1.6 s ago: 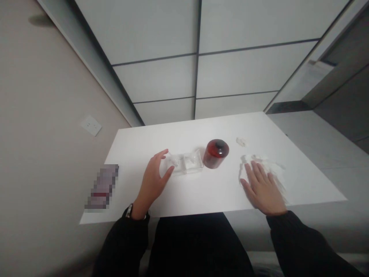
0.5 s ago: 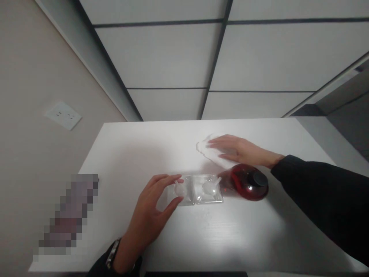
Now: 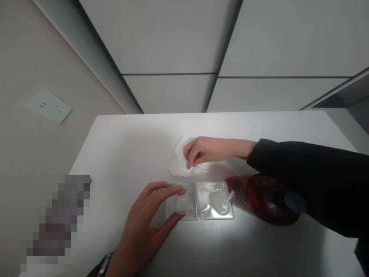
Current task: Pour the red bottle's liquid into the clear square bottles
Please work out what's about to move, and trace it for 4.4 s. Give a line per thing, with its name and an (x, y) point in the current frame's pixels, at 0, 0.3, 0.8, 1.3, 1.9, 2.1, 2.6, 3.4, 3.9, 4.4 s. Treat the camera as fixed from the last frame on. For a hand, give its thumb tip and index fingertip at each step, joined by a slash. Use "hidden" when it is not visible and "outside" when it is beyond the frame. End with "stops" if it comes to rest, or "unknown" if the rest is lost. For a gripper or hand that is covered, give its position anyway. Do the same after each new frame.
white paper tissue: (183, 159) (224, 163) (266, 252) (181, 258) (316, 229) (322, 226) stops
white pump dispenser head: (182, 203) (181, 205) (180, 200) (180, 200) (180, 200) (181, 201) (163, 209) (162, 205) (155, 212) (169, 223)
left hand: (182, 207)/(183, 191) (183, 207)/(182, 190) (183, 208)/(180, 186) (182, 207)/(180, 185) (182, 208)/(179, 189) (182, 209)/(179, 189) (170, 217)/(161, 196) (171, 214)/(165, 189) (169, 219)/(166, 199) (177, 227)/(177, 202)
right hand: (188, 169)/(190, 173) (232, 174)/(233, 180) (268, 273)/(252, 246) outside/(177, 234) (283, 244)/(304, 215) (291, 240)/(311, 212) (292, 240)/(307, 210) (296, 242)/(304, 209) stops

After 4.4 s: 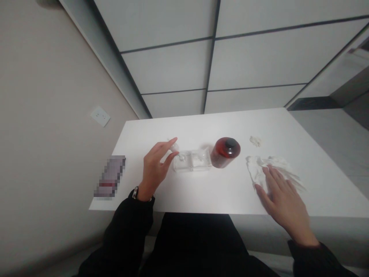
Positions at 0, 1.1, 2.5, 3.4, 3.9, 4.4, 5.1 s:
white pump dispenser head: (174, 147) (171, 145) (170, 144) (167, 145) (167, 151) (166, 151) (170, 149)
left hand: (177, 151)/(177, 138) (175, 148)/(173, 136) (174, 148)/(171, 136) (170, 150)/(171, 138) (170, 156)/(171, 153) (170, 154)/(170, 153) (176, 152)/(168, 137)

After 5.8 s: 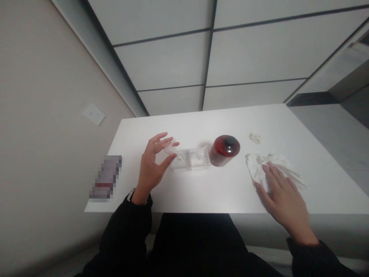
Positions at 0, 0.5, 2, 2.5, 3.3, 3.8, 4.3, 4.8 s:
white pump dispenser head: (171, 148) (171, 148) (165, 149) (166, 149) (168, 149) (163, 148) (158, 137) (170, 139)
left hand: (177, 154)/(167, 136) (178, 153)/(168, 136) (171, 154)/(162, 136) (173, 154)/(164, 137) (174, 155)/(163, 137) (169, 153)/(156, 134) (159, 139)/(153, 128) (174, 139)/(172, 130)

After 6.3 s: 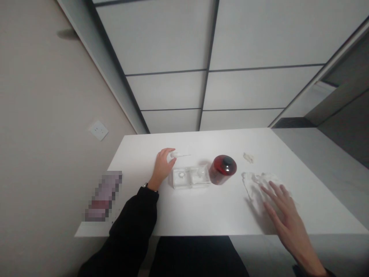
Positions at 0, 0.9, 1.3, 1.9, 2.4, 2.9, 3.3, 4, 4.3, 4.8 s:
white pump dispenser head: (199, 174) (200, 173) (198, 172) hidden hidden hidden hidden (206, 166) (209, 164) (212, 162)
right hand: (262, 203)/(260, 187) (199, 173)/(201, 169) (199, 166)/(199, 170) (198, 171)/(199, 172) (202, 172)/(203, 171) (205, 172)/(201, 173) (206, 170)/(201, 172) (210, 167)/(204, 165) (211, 166)/(206, 165) (213, 165)/(208, 162)

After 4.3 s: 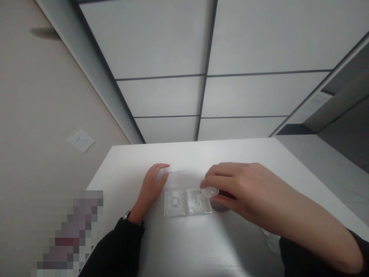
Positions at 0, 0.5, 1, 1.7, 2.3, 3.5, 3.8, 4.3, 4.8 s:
white pump dispenser head: (210, 192) (214, 189) (217, 188) (215, 187) (228, 162) (216, 164) (216, 163) (217, 162) (218, 161)
right hand: (213, 197)/(206, 196) (215, 195)/(209, 193) (215, 192)/(211, 190) (214, 194)/(210, 191) (222, 169)/(223, 163) (213, 170)/(210, 167) (212, 171)/(210, 166) (211, 170)/(207, 162) (213, 167)/(209, 158)

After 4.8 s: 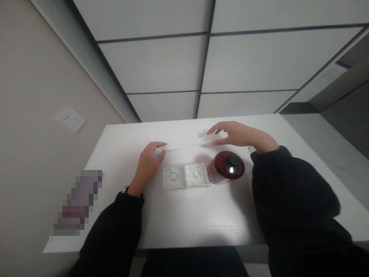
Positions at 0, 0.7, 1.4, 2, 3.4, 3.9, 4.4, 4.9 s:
white paper tissue: (250, 180) (267, 190) (236, 197) (245, 201) (256, 201) (256, 201) (256, 196) (294, 195)
white pump dispenser head: (159, 151) (168, 149) stops
white pump dispenser head: (216, 138) (209, 143) stops
pair of clear square bottles: (185, 176) (188, 173) (190, 190) (191, 193) (191, 196) (184, 182) (190, 195) (190, 195)
red bottle with black cap: (227, 166) (227, 166) (227, 166) (227, 166) (266, 243) (226, 237) (230, 241) (235, 249)
left hand: (164, 150)/(166, 146) (192, 187)/(189, 166) (198, 206)/(195, 179) (196, 210)/(195, 177) (199, 210)/(199, 182) (193, 193)/(190, 169) (214, 243)/(225, 208) (235, 252)/(246, 234)
right hand: (211, 143)/(207, 136) (266, 192)/(261, 180) (239, 208)/(228, 194) (255, 210)/(242, 203) (264, 262)/(259, 193) (210, 254)/(216, 199) (230, 213)/(227, 188) (248, 244)/(248, 196)

